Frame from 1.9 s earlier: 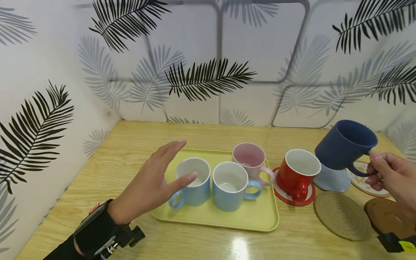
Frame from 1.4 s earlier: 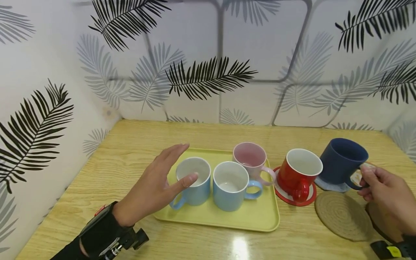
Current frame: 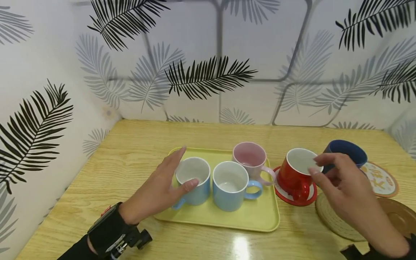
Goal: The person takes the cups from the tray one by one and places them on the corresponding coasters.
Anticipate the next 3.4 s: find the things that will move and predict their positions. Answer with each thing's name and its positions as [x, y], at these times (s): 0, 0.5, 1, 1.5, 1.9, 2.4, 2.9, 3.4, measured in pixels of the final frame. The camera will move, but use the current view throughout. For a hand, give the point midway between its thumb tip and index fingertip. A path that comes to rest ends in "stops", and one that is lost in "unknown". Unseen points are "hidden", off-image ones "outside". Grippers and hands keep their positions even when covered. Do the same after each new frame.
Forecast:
left hand: [193, 161] [181, 161] unknown
right hand: [306, 163] [261, 170] [259, 172] [259, 174] [261, 171] [261, 171] [259, 168] [246, 190]

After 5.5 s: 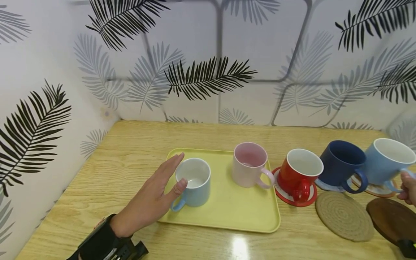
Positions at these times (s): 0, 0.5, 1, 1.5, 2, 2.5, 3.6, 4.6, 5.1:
pink mug: [250, 165] [250, 165] [250, 165] [250, 165] [249, 165] [249, 165] [299, 144] [361, 191] [359, 196]
light blue mug: [194, 182] [194, 182] [194, 182] [194, 182] [200, 179] [207, 175] stops

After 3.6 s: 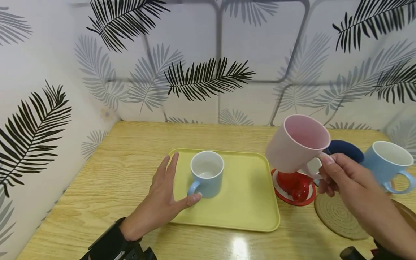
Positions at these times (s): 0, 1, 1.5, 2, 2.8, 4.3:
pink mug: [298, 144] [359, 189] [357, 195] [355, 199] [355, 196] [355, 196]
light blue mug: [207, 174] [207, 174] [207, 174] [207, 173] [218, 180] [285, 165]
right hand: [312, 164] [379, 207] unknown

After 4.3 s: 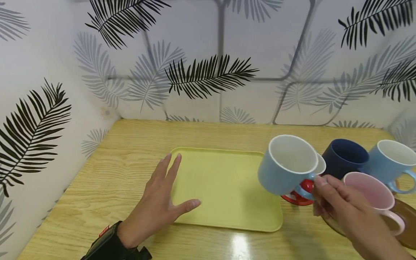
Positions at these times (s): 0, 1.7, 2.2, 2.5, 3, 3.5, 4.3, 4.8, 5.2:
light blue mug: [288, 165] hidden hidden [408, 205] stops

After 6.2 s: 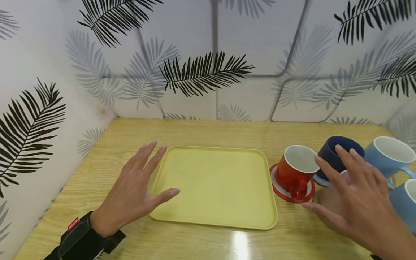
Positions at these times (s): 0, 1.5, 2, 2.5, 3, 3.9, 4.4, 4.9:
right hand: [306, 178] [298, 182] stops

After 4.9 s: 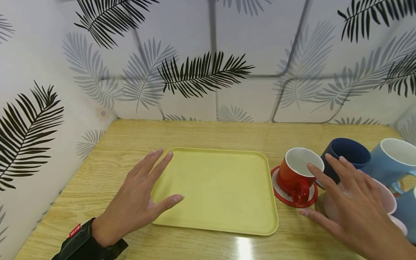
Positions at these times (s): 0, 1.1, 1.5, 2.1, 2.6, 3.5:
left hand: [180, 171] [181, 178] [178, 199] [179, 195] unknown

